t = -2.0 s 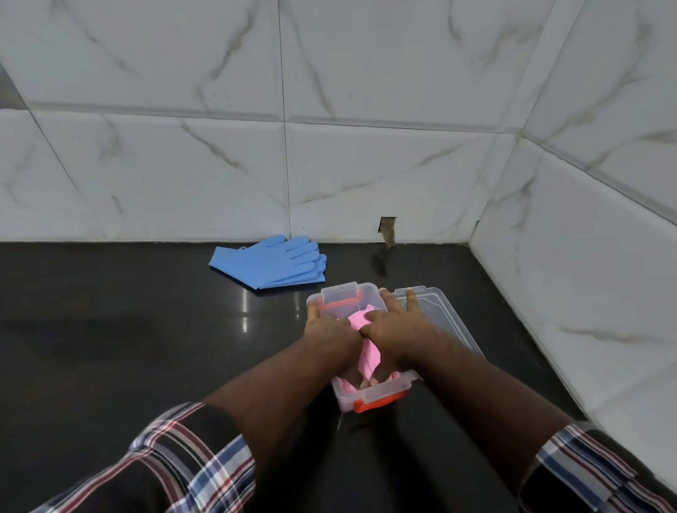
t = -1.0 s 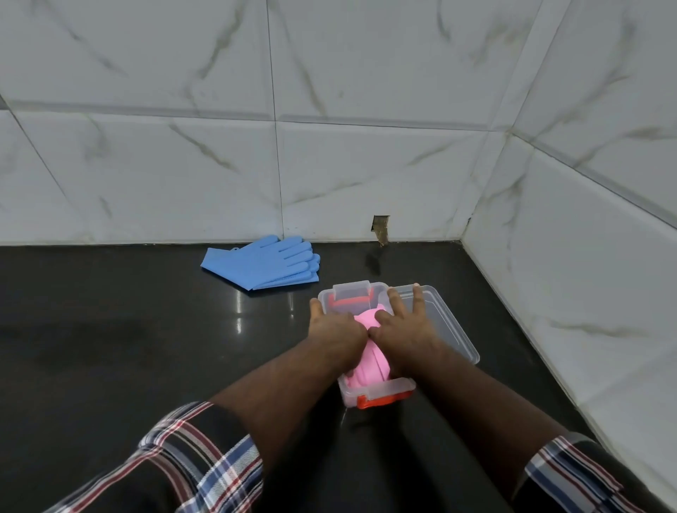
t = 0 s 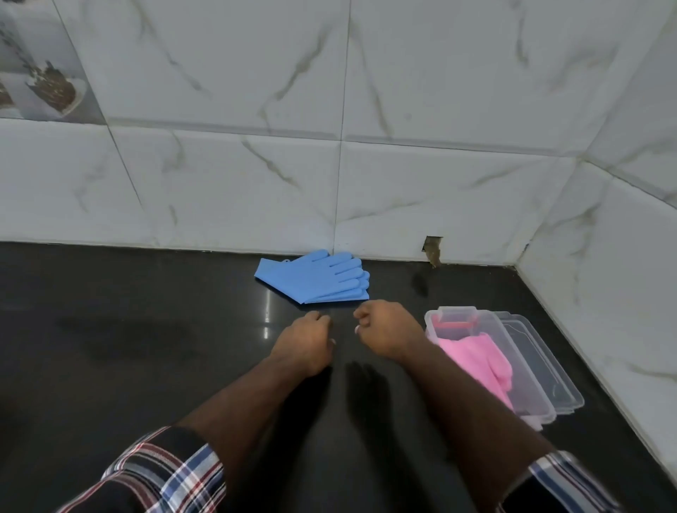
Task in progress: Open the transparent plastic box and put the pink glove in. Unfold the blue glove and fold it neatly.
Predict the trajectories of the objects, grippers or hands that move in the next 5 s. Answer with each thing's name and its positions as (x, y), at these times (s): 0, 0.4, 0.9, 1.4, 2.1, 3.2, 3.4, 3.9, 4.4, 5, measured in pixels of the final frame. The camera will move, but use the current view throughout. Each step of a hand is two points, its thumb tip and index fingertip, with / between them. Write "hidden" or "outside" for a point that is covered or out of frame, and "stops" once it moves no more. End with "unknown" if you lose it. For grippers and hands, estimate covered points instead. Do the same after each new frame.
blue silicone glove: (311, 276) (311, 276) (301, 264) (286, 222) (290, 329) (302, 372) (300, 379) (306, 432) (309, 438) (311, 452)
left hand: (336, 339)/(332, 321) (317, 307)/(315, 295) (318, 276)/(312, 277) (263, 215)/(277, 214) (240, 351)/(249, 328) (243, 411)/(250, 413) (243, 423)/(251, 423) (257, 461)/(266, 442) (272, 462)/(271, 395) (321, 355)/(319, 323)
right hand: (359, 330)/(354, 321) (330, 293)/(340, 280) (320, 264)/(316, 256) (334, 274)/(337, 275) (305, 381)/(305, 363) (381, 416)/(363, 403) (372, 409)/(359, 401) (384, 450)/(373, 433) (364, 472)/(357, 406) (338, 350)/(342, 332)

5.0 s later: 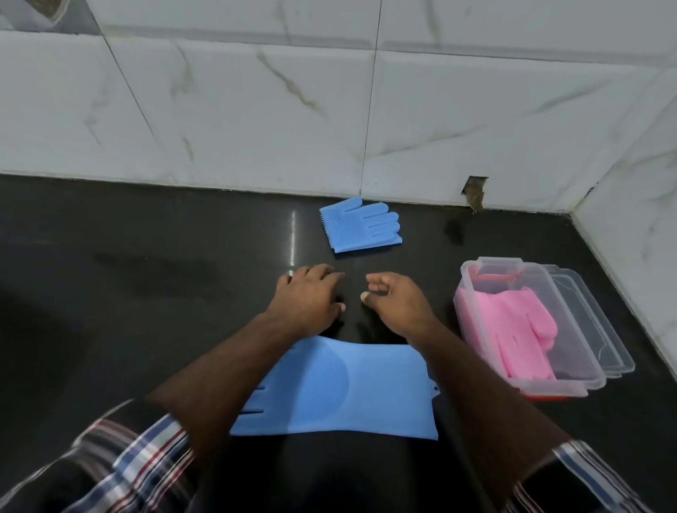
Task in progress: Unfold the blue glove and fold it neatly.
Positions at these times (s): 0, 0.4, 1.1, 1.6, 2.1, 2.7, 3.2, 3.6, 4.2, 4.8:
blue silicone glove: (360, 226) (360, 226) (361, 233) (355, 253) (330, 272) (328, 306) (326, 363) (333, 370) (338, 331) (334, 336)
left hand: (344, 303)/(342, 269) (350, 274)/(344, 235) (340, 223)/(371, 191) (347, 234)/(336, 234) (290, 237)/(284, 243) (270, 298)/(270, 300) (248, 385)/(264, 376) (246, 358)/(227, 349) (245, 317)/(241, 299) (265, 360)/(273, 353)
right hand: (362, 299)/(366, 280) (360, 247)/(377, 236) (371, 229)/(362, 220) (374, 284)/(362, 255) (379, 260)/(380, 259) (404, 312)/(392, 313) (394, 396)/(387, 383) (402, 352)/(399, 324) (409, 312)/(409, 288) (413, 368)/(401, 359)

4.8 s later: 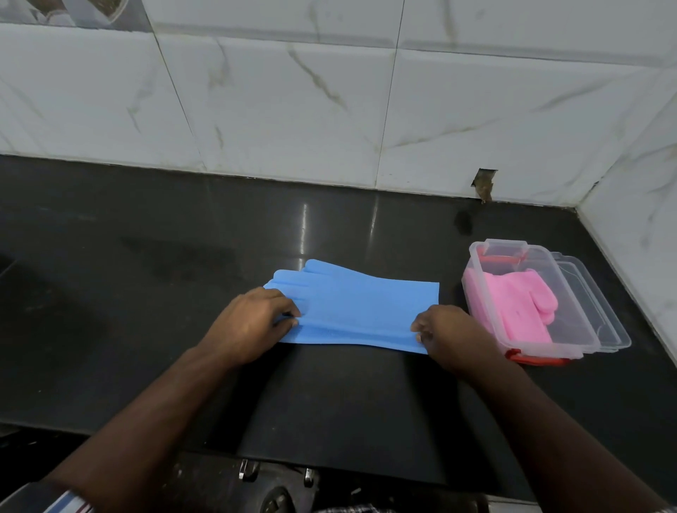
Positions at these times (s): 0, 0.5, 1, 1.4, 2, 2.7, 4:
left hand: (291, 321)/(297, 316) (270, 342)/(276, 336) (252, 308)/(252, 303) (253, 303)/(250, 299) (246, 307)/(249, 297) (337, 301)/(330, 275) (353, 322)/(347, 279)
right hand: (423, 336)/(412, 329) (408, 340)/(398, 336) (425, 308)/(419, 292) (429, 283)/(426, 285) (429, 288)/(431, 273) (362, 310)/(366, 291) (409, 320)/(433, 303)

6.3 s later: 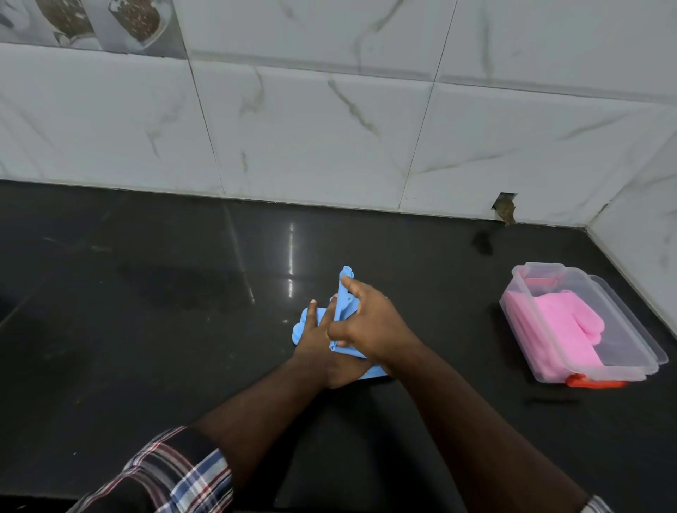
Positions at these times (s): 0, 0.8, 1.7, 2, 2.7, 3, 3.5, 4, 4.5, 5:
blue silicone glove: (344, 333) (359, 339) (338, 350) (341, 350) (396, 346) (400, 347) (404, 345) (405, 344) (395, 335) (346, 308)
blue silicone glove: (343, 314) (359, 326) (338, 334) (340, 335) (394, 333) (398, 336) (402, 336) (402, 335) (394, 326) (344, 303)
left hand: (378, 347)/(359, 304) (323, 331)/(333, 321) (317, 322)/(319, 313) (308, 325)/(322, 317) (384, 348)/(379, 308) (394, 354)/(385, 310) (407, 355)/(394, 306) (411, 364)/(393, 308) (399, 357)/(379, 298) (378, 355)/(355, 326)
right hand: (331, 332)/(341, 288) (311, 346)/(316, 297) (356, 337)/(370, 311) (374, 336)/(378, 310) (483, 299)/(438, 307) (448, 341)/(453, 329) (457, 365)/(457, 326) (453, 346)/(455, 315) (438, 326)/(429, 285) (342, 326)/(332, 297)

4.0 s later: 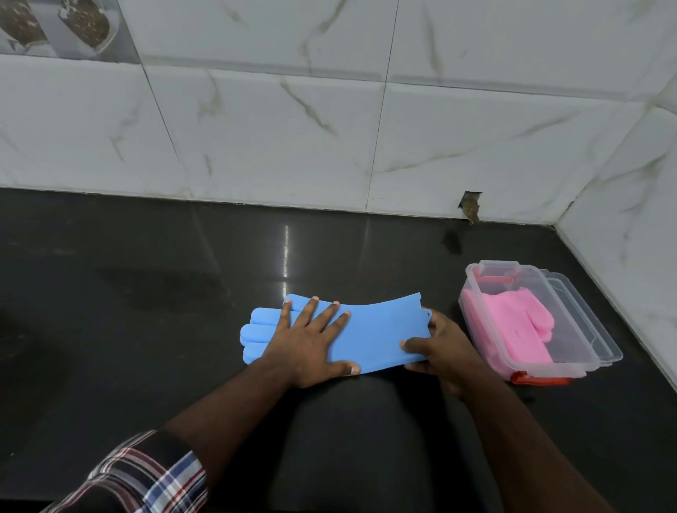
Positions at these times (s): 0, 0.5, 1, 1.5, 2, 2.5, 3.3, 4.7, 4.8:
blue silicone glove: (351, 343) (338, 334) (292, 309) (293, 324) (288, 343) (282, 343) (276, 342) (324, 302) (329, 330)
blue silicone glove: (351, 334) (336, 324) (286, 301) (291, 312) (280, 335) (273, 337) (266, 338) (322, 302) (329, 330)
left hand: (357, 363)/(346, 308) (344, 356)/(331, 298) (323, 354)/(308, 326) (263, 291)/(272, 305) (254, 331)/(263, 329) (263, 328)/(262, 321) (250, 312)/(258, 312) (307, 288)/(322, 293) (300, 304)/(316, 309)
right hand: (398, 345)/(404, 314) (377, 324)/(371, 283) (280, 325)/(273, 296) (290, 327)/(275, 307) (321, 325)/(323, 303) (281, 352)/(296, 334) (287, 346)/(298, 314) (332, 328)/(321, 322) (329, 374)/(319, 359)

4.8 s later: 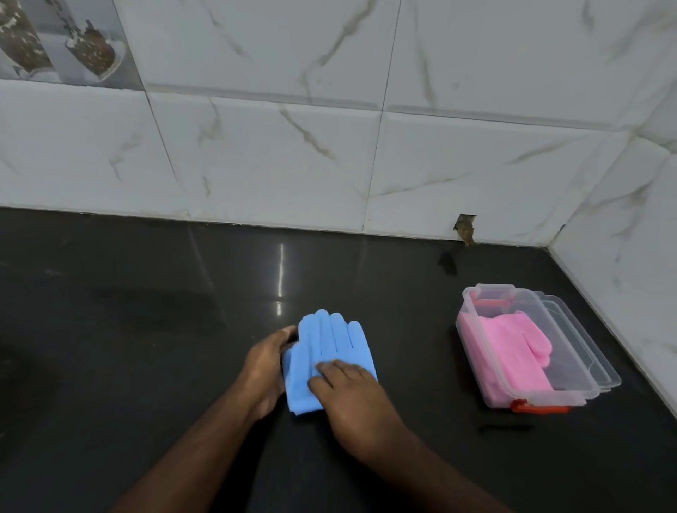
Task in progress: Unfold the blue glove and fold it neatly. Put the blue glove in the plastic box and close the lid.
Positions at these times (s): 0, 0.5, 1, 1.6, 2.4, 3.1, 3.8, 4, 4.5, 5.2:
transparent plastic box with red latches: (524, 348) (524, 348) (524, 348) (524, 348) (452, 342) (438, 343) stops
pink rubber glove: (511, 352) (511, 352) (511, 352) (511, 352) (455, 348) (435, 361) stops
blue silicone glove: (326, 354) (330, 373) (333, 378) (311, 366) (311, 366) (325, 372) (320, 384) (320, 383) (311, 356) (402, 330)
blue silicone glove: (326, 358) (332, 374) (334, 378) (364, 390) (364, 390) (338, 377) (314, 393) (315, 392) (312, 365) (416, 336)
left hand: (296, 329)/(312, 333) (305, 345)/(309, 328) (309, 343)/(306, 338) (385, 339)/(381, 321) (415, 329)/(412, 322) (307, 366)/(282, 342) (289, 377)/(265, 353) (291, 381)/(263, 356) (280, 353)/(296, 367) (391, 311)/(386, 309)
right hand: (325, 402)/(315, 385) (353, 346)/(379, 324) (358, 348)/(362, 349) (406, 338)/(406, 310) (470, 338)/(476, 310) (341, 392)/(363, 342) (342, 376)/(360, 362) (338, 371)/(355, 350) (325, 349)/(340, 313) (435, 306)/(439, 276)

